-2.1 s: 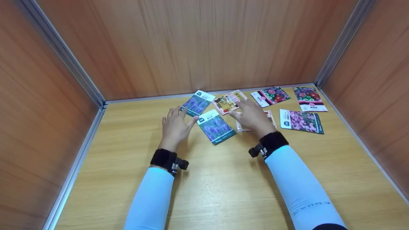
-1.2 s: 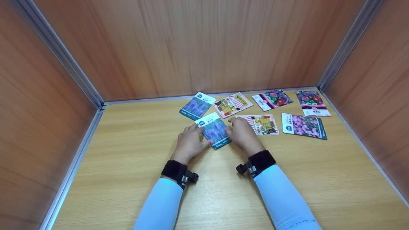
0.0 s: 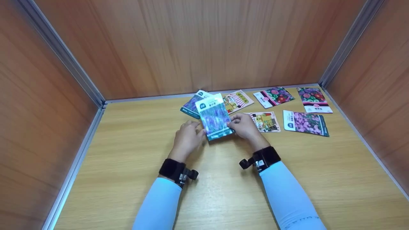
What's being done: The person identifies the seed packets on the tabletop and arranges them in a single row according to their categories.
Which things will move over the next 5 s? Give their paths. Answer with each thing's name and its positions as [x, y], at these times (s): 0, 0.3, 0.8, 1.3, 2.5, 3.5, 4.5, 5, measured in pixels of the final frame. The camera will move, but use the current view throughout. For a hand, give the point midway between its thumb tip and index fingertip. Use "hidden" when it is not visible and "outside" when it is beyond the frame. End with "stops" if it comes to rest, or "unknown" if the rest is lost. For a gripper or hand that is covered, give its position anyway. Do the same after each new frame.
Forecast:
lavender seed packet: [214, 117] [213, 111] [212, 107] [211, 104] [212, 101] [211, 105] [166, 126] [166, 130]
left hand: [201, 126] [200, 122] [199, 121] [197, 119] [198, 117] [197, 119] [150, 133] [161, 134]
right hand: [225, 123] [224, 120] [223, 118] [222, 116] [225, 114] [223, 115] [244, 127] [244, 127]

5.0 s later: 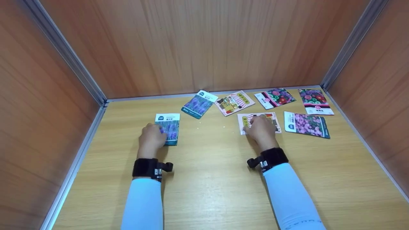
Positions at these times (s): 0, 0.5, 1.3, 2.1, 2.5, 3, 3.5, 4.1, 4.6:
lavender seed packet: [167, 129] [164, 129] [141, 130] [138, 131] stops
lavender seed packet: [199, 104] [199, 104] [199, 104] [199, 104] [199, 104] [201, 103] [199, 105] [190, 117] [186, 120]
left hand: [162, 133] [170, 136] [146, 136] [143, 134] [175, 125] [193, 115] [194, 124] [189, 133] [186, 131]

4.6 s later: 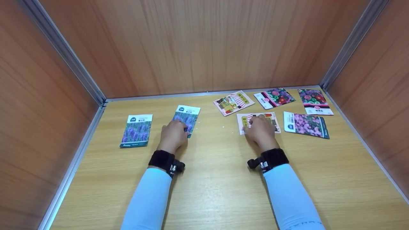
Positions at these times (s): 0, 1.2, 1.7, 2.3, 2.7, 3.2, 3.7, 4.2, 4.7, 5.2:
lavender seed packet: [185, 120] [163, 128] stops
pink striped cartoon seed packet: [258, 123] [258, 123] [258, 123] [258, 123] [258, 123] [259, 123] [254, 126] [241, 137] [228, 132] [221, 127]
left hand: [185, 131] [168, 141] [168, 140] [167, 138] [171, 135] [173, 144] [173, 145] [173, 144] [174, 141] [184, 141]
right hand: [244, 126] [244, 126] [244, 126] [244, 127] [245, 125] [261, 124] [258, 131] [246, 137] [237, 138] [227, 137]

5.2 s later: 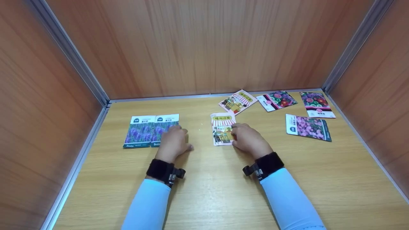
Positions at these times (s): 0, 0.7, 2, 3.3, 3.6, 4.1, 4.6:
pink striped cartoon seed packet: [224, 128] [210, 131] [191, 127] stops
pink striped cartoon seed packet: [238, 102] [238, 102] [238, 102] [235, 105] [232, 115] [226, 120] [218, 125]
left hand: [187, 143] [210, 148] [188, 144] stops
right hand: [229, 139] [215, 143] [220, 141] [224, 125] [227, 130] [227, 131] [220, 134]

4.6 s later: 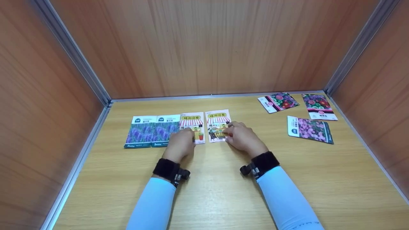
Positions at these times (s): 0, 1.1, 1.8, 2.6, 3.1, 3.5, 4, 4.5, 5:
multicolored flower seed packet: [278, 102] [278, 102] [278, 102] [278, 102] [278, 102] [275, 103] [262, 112] [249, 119] [245, 123]
right hand: [221, 135] [218, 136] [218, 137] [248, 123] [256, 118] [258, 119] [258, 126] [251, 128] [247, 132]

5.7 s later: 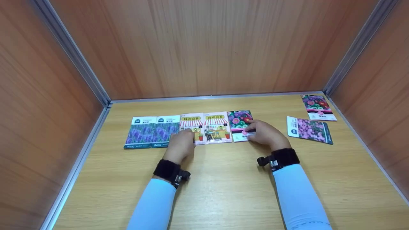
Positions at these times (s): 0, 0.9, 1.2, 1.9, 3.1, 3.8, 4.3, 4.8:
right hand: [243, 135] [249, 127] [266, 121] [311, 117] [312, 123] [312, 122] [311, 122] [315, 114]

